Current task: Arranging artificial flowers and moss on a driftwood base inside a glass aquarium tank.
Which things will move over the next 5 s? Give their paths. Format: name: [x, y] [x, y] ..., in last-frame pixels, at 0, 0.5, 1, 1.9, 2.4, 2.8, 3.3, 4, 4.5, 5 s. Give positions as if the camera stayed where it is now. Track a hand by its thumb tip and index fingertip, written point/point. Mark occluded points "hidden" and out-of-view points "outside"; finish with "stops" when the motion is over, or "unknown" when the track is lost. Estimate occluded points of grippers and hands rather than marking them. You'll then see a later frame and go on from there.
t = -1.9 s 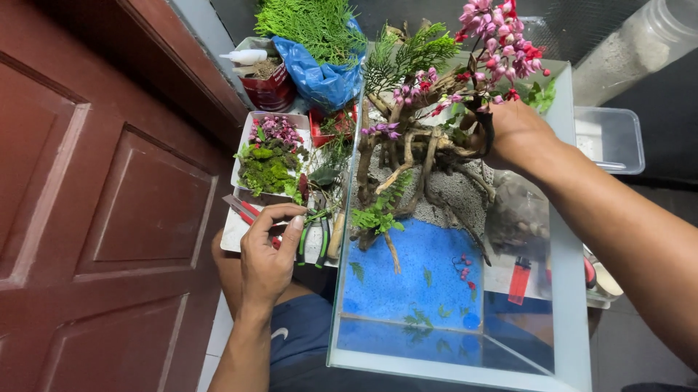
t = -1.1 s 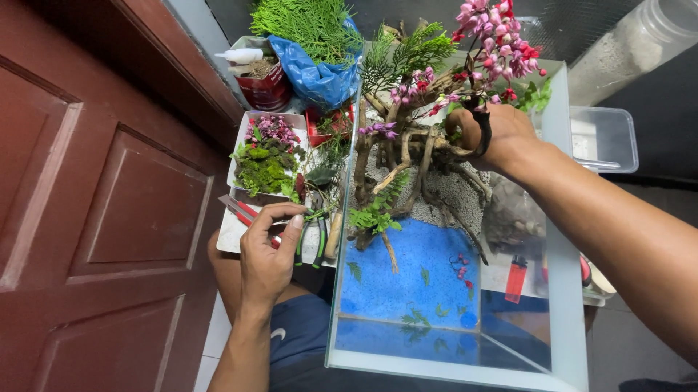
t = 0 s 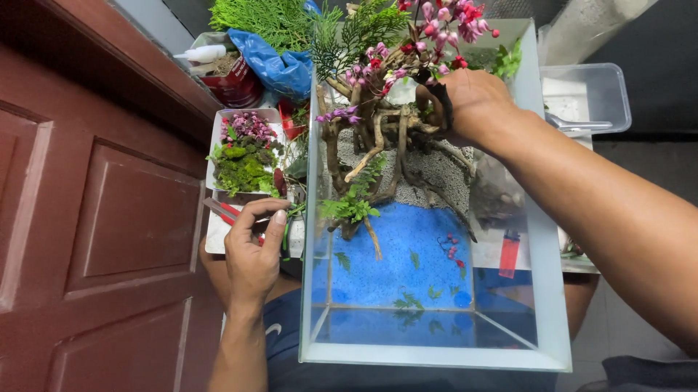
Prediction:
left hand: [279, 212]/[284, 206] [277, 214]/[283, 208] [278, 214]/[284, 208] [276, 212]/[282, 207] [275, 212]/[281, 206] [263, 183]/[268, 176] [374, 159]/[376, 151] [374, 147]/[375, 141] stops
right hand: [453, 115]/[429, 114] [455, 116]/[444, 119] [443, 111]/[422, 113] [429, 110]/[423, 112] [434, 112]/[448, 121] [429, 118]/[440, 113] [458, 106]/[435, 103] [425, 68]/[426, 97] [430, 91]/[433, 96] [429, 103]/[427, 81]

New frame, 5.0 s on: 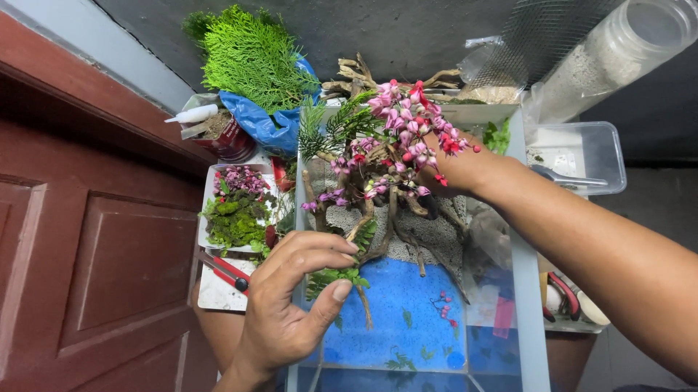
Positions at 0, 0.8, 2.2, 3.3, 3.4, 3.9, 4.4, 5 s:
left hand: [346, 283]/[350, 265] [345, 285]/[347, 267] [344, 287]/[346, 269] [209, 232]/[207, 222] [218, 225]/[214, 213] [222, 207]/[215, 198] [227, 243]/[233, 227] [395, 293]/[396, 296]
right hand: [421, 159]/[419, 134] [456, 183]/[436, 178] [461, 181]/[447, 177] [456, 203]/[458, 185] [455, 203]/[458, 181] [450, 202]/[463, 183] [452, 182]/[454, 169] [420, 309]/[425, 280]

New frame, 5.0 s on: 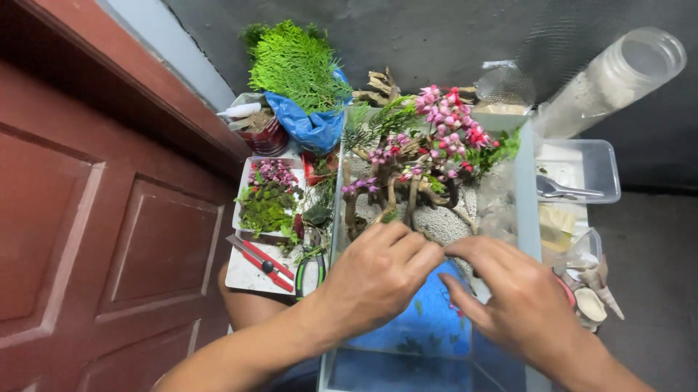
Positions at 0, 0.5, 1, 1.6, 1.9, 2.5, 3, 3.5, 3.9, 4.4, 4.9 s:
left hand: [426, 258]/[426, 261] [429, 254]/[431, 256] [424, 268]/[416, 239] [424, 270]/[411, 246] [424, 270]/[413, 245] [426, 268]/[411, 246] [427, 269]/[410, 246] [426, 267]/[409, 246] [424, 266]/[410, 248] [298, 207]/[303, 200] [261, 192]/[257, 183]
right hand: [444, 276]/[449, 251] [443, 266]/[446, 257] [462, 186]/[471, 192] [467, 174]/[467, 179] [476, 188]/[472, 183] [462, 193]/[465, 187] [465, 188]/[463, 183] [468, 186]/[464, 182] [467, 188]/[465, 184] [484, 197]/[478, 195] [466, 225]/[473, 225]

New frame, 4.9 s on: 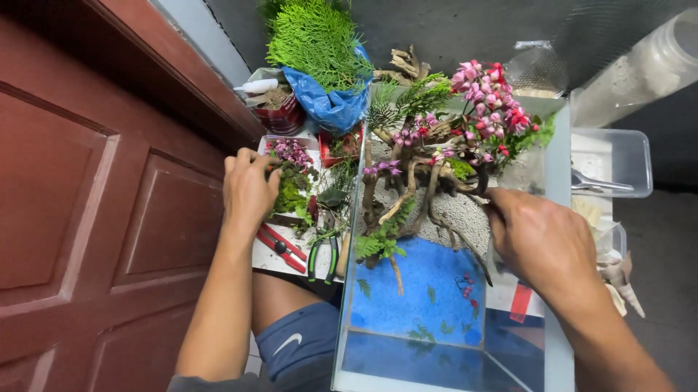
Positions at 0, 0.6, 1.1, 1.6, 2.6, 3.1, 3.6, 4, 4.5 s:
small green moss scrap: hidden hidden hidden [293, 191] [382, 229] [446, 256] [331, 204] hidden hidden
left hand: [277, 171]/[274, 161] [294, 188]/[289, 173] [307, 185]/[300, 173] [295, 197]/[296, 191] [430, 312]/[430, 298] [368, 240]/[370, 221] [333, 211]/[338, 203] [291, 170]/[284, 165] [300, 196]/[289, 190]
right hand: [492, 213]/[499, 214] [480, 219]/[496, 211] [475, 219]/[494, 208] [477, 216]/[494, 211] [460, 316]/[443, 296] [449, 263]/[456, 256] [344, 207]/[350, 202] [388, 230]/[394, 210] [396, 221]/[398, 202]

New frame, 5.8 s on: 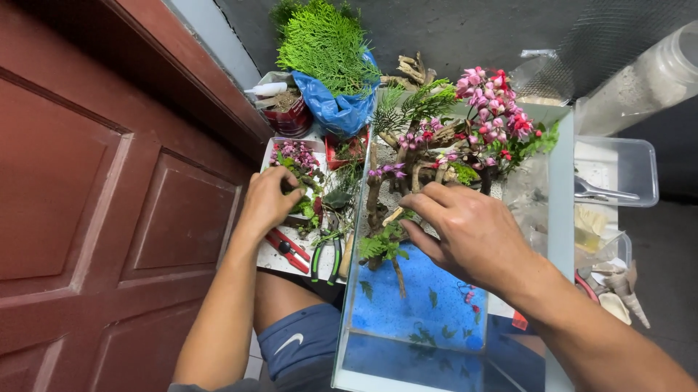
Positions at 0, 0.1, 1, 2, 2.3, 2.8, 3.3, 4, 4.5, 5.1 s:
green moss clump: [292, 188] [294, 187] [420, 231] hidden hidden hidden hidden hidden hidden hidden
left hand: [302, 191]/[294, 188] [300, 187]/[290, 184] [420, 238]/[406, 209] [417, 237]/[413, 223] [416, 239]/[411, 228] [413, 239]/[410, 237] stops
right hand: [402, 222]/[405, 204] [402, 222]/[405, 205] [424, 239]/[441, 244] [515, 183]/[516, 175] [502, 166]/[507, 176] [485, 163]/[495, 173] [471, 159]/[491, 171] [504, 170]/[502, 169] [511, 173]/[509, 172] [508, 189]/[507, 189]

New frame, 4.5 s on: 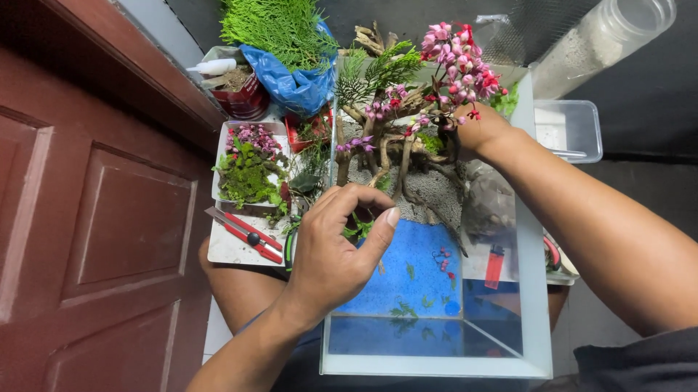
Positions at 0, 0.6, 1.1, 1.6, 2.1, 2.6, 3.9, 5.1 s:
right hand: [474, 141]/[472, 141] [470, 158]/[469, 159] [466, 168]/[466, 169] [467, 146]/[468, 148] [465, 142]/[466, 145] [452, 149]/[462, 155] [452, 138]/[456, 143] [478, 150]/[471, 149]

